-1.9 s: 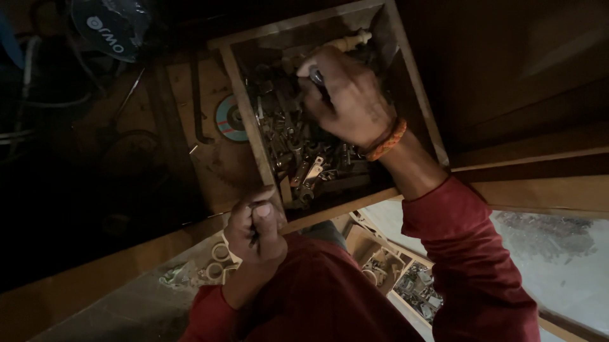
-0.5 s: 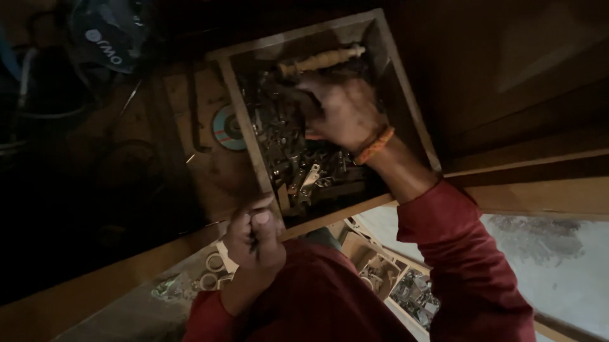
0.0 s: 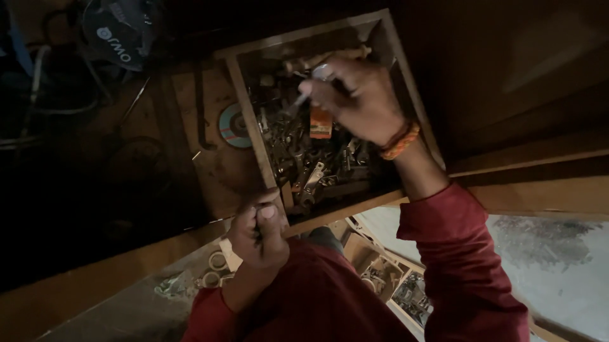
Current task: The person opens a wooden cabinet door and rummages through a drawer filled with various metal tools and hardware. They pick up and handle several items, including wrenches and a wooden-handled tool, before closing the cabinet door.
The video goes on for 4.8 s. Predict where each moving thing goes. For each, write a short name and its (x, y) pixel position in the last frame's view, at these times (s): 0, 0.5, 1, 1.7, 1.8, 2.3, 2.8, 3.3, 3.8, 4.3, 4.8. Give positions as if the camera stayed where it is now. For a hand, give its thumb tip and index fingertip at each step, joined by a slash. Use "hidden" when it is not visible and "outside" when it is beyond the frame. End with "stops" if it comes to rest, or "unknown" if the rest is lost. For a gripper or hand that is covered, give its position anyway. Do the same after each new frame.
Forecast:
long steel wrench: (306, 93) (315, 66) (347, 166) (362, 146) (349, 178) (349, 118) (316, 137) (328, 140) (322, 155) (332, 130) (398, 143)
bunch of dark hex keys: (258, 231) (254, 232) (245, 228) (246, 230) stops
left hand: (268, 207)/(271, 191) (263, 207)/(270, 191) stops
right hand: (310, 81)/(315, 78) (322, 60)/(333, 61) (349, 179)/(349, 170) (386, 148)/(377, 142) (357, 177)/(346, 169) (356, 130)/(353, 117) (315, 143)/(319, 140) (325, 146)/(325, 138) (327, 161)/(328, 156) (337, 145)/(343, 143) (404, 148)/(403, 139)

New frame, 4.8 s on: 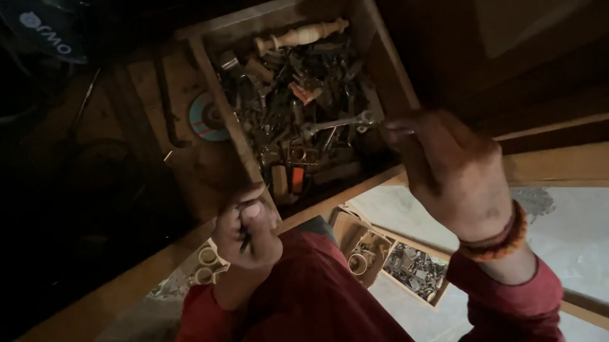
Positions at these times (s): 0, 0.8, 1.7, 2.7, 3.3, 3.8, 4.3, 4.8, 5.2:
long steel wrench: (392, 127) (376, 88) (382, 118) (361, 109) (357, 79) (355, 50) (367, 66) (375, 134) (323, 144)
bunch of dark hex keys: (245, 236) (248, 236) (240, 236) (239, 235) (235, 238) (232, 234) (234, 234) (236, 231) (230, 232)
left hand: (251, 208)/(257, 187) (255, 211)/(258, 187) (246, 211)/(250, 189) (250, 206)/(255, 188) (244, 207)/(250, 190) (240, 206)/(243, 190) stops
right hand: (399, 131)/(398, 122) (412, 112)/(406, 96) (392, 128)/(388, 113) (380, 126)/(365, 109) (366, 66)/(371, 56) (370, 47)/(371, 43) (385, 62)/(387, 52) (400, 155)/(380, 133) (333, 154)/(327, 141)

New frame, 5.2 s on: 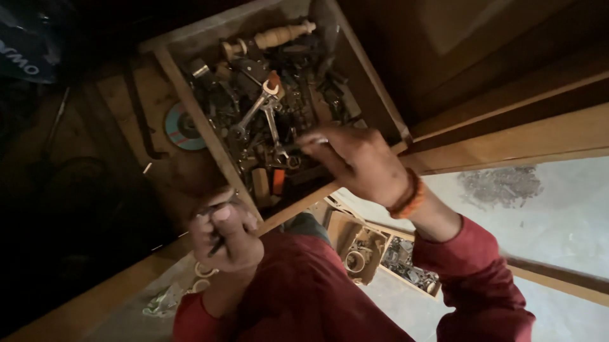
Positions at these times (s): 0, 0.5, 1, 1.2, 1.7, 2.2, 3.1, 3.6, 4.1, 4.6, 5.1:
long steel wrench: (303, 144) (317, 141) (358, 94) (368, 91) (338, 141) (311, 122) (272, 177) (258, 132) (264, 150) (291, 95) (275, 103)
right hand: (313, 153)/(306, 142) (335, 138)/(329, 126) (374, 111)/(374, 100) (391, 103)/(392, 99) (348, 141)/(345, 128) (328, 139)/(321, 127) (291, 181)/(284, 169) (285, 134)/(277, 119) (287, 139)/(279, 131) (302, 103)/(301, 92) (294, 113)/(290, 96)

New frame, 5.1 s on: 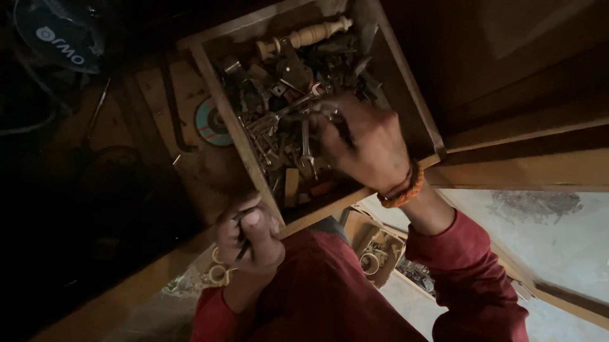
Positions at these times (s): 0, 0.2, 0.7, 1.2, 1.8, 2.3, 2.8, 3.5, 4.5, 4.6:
long steel wrench: (309, 113) (318, 96) (313, 114) stops
bunch of dark hex keys: (243, 241) (242, 240) (232, 235) (222, 232) (214, 213) (209, 220) (214, 210) (213, 212) (300, 171) (306, 190)
silver screwdriver bit: hidden hidden (252, 199) (249, 191) (247, 186) (248, 194) (252, 187) (255, 192) (335, 162) (336, 160)
single dark hex key: hidden hidden hidden hidden (325, 128) (328, 121) (333, 115) (329, 115) (340, 107) (338, 107)
left hand: (255, 216)/(257, 196) (253, 213)/(256, 194) (239, 209)/(257, 197) (238, 206)/(252, 199) (236, 191)/(257, 182) (234, 197)/(253, 183) (239, 198)/(251, 188) (241, 198)/(257, 187) (329, 166)/(347, 156) (312, 144)/(334, 132)
right hand: (324, 121)/(321, 103) (325, 103)/(334, 83) (298, 170)/(284, 154) (292, 168)/(272, 130) (337, 129)/(325, 113) (340, 127)/(329, 110) (344, 120)/(336, 105) (342, 122)/(336, 108) (354, 112)/(344, 92) (351, 109)/(344, 92)

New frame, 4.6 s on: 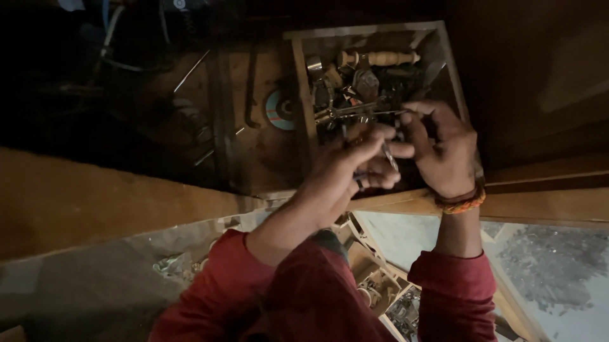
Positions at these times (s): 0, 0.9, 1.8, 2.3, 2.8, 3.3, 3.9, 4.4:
bunch of dark hex keys: (357, 179) (340, 145) (347, 151) hidden hidden hidden hidden hidden
silver screwdriver bit: (390, 158) (361, 131) (356, 134) (356, 136) (356, 138) (356, 141) hidden hidden
single dark hex key: (400, 116) (403, 123) (415, 129) (406, 133) (418, 127) (431, 130) stops
left hand: (376, 138)/(392, 136) (307, 99)/(374, 104) (336, 109)/(366, 97) (364, 117)/(371, 103) (369, 141)/(373, 121) (352, 118)/(364, 107) (347, 125)/(359, 117) (374, 138)/(381, 125)
right hand: (411, 120)/(408, 105) (411, 121)/(411, 110) (423, 117)/(410, 107) (418, 121)/(411, 111) (431, 113)/(425, 105) (450, 110)/(444, 103) (448, 111)/(443, 104) (446, 109)/(439, 102)

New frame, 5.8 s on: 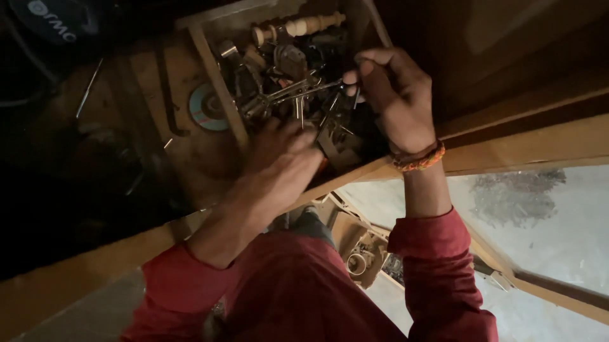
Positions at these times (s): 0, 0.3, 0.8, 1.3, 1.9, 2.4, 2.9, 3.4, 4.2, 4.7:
silver screwdriver bit: hidden hidden hidden hidden hidden (346, 170) (378, 247) (388, 257) hidden hidden
single dark hex key: (358, 91) (358, 93) (357, 94) (360, 90) (379, 239) (384, 280) (380, 286) (382, 292) (364, 256) (342, 267)
left hand: (306, 157)/(311, 141) (299, 166)/(318, 157) (312, 158)/(311, 153) (303, 163)/(307, 161) (306, 165)/(307, 173) (342, 149)/(352, 134) (374, 250)/(386, 213) (381, 269)/(394, 236) outside outside
right hand: (367, 65)/(359, 58) (368, 68)/(361, 60) (368, 70)/(360, 61) (371, 70)/(363, 60) (393, 238)/(390, 228) (397, 274)/(389, 265) (388, 288)/(381, 273) (390, 295)/(384, 279) (373, 267)/(366, 254) (350, 265)/(343, 254)

